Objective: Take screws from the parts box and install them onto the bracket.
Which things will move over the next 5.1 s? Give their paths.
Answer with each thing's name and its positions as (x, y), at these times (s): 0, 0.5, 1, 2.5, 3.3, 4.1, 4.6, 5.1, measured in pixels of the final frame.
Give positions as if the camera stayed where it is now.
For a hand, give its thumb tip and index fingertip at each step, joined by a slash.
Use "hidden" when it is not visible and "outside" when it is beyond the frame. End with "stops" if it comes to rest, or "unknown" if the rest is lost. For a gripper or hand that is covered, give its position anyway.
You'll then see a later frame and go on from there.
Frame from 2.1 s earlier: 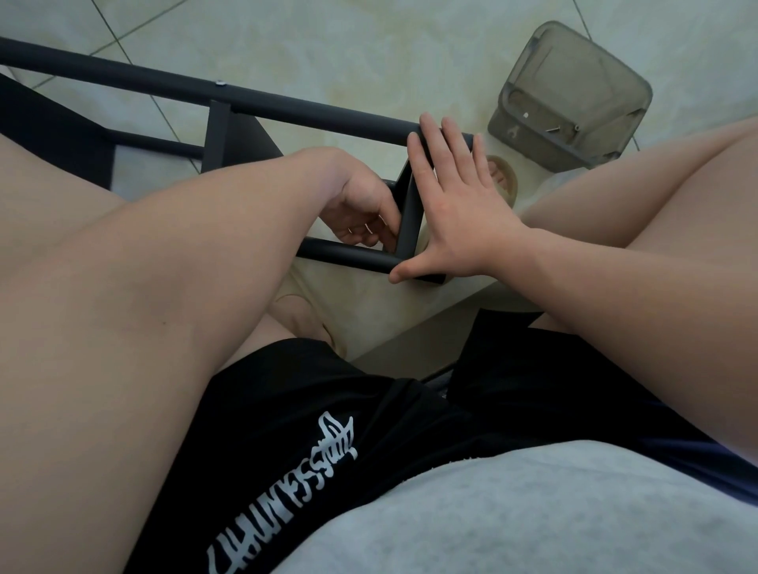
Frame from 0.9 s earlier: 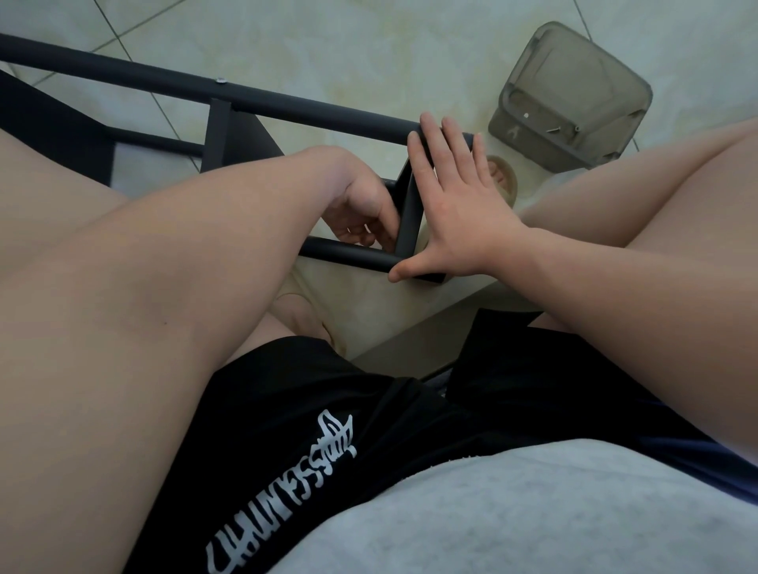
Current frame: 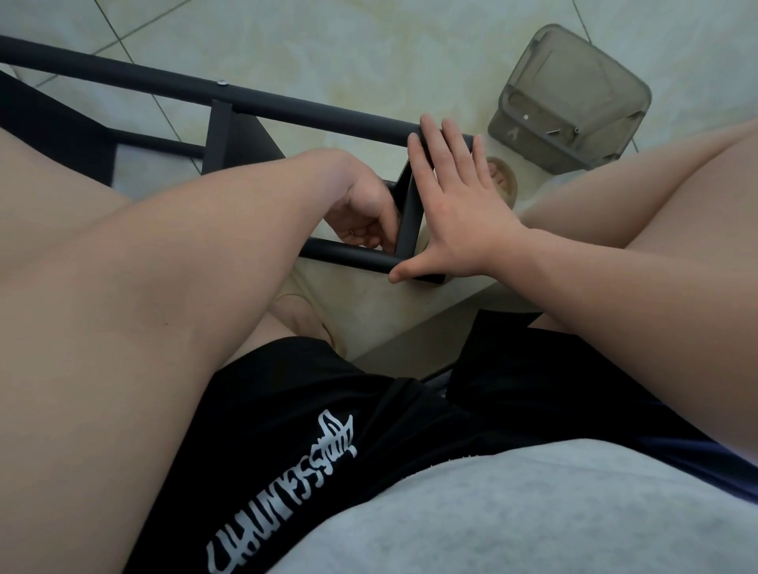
black metal shelf rack: (232, 136) (233, 137) (231, 135) (225, 131) (148, 3) (179, 14) (205, 28) outside
left hand: (386, 248)/(395, 246) (391, 252)/(398, 251) (388, 244)/(399, 244) (388, 216)/(404, 217) (229, 51)/(255, 49) outside outside outside
right hand: (385, 275)/(419, 134) (385, 275)/(417, 135) (385, 274)/(416, 134) (383, 267)/(411, 125) (371, 56)/outside outside outside outside

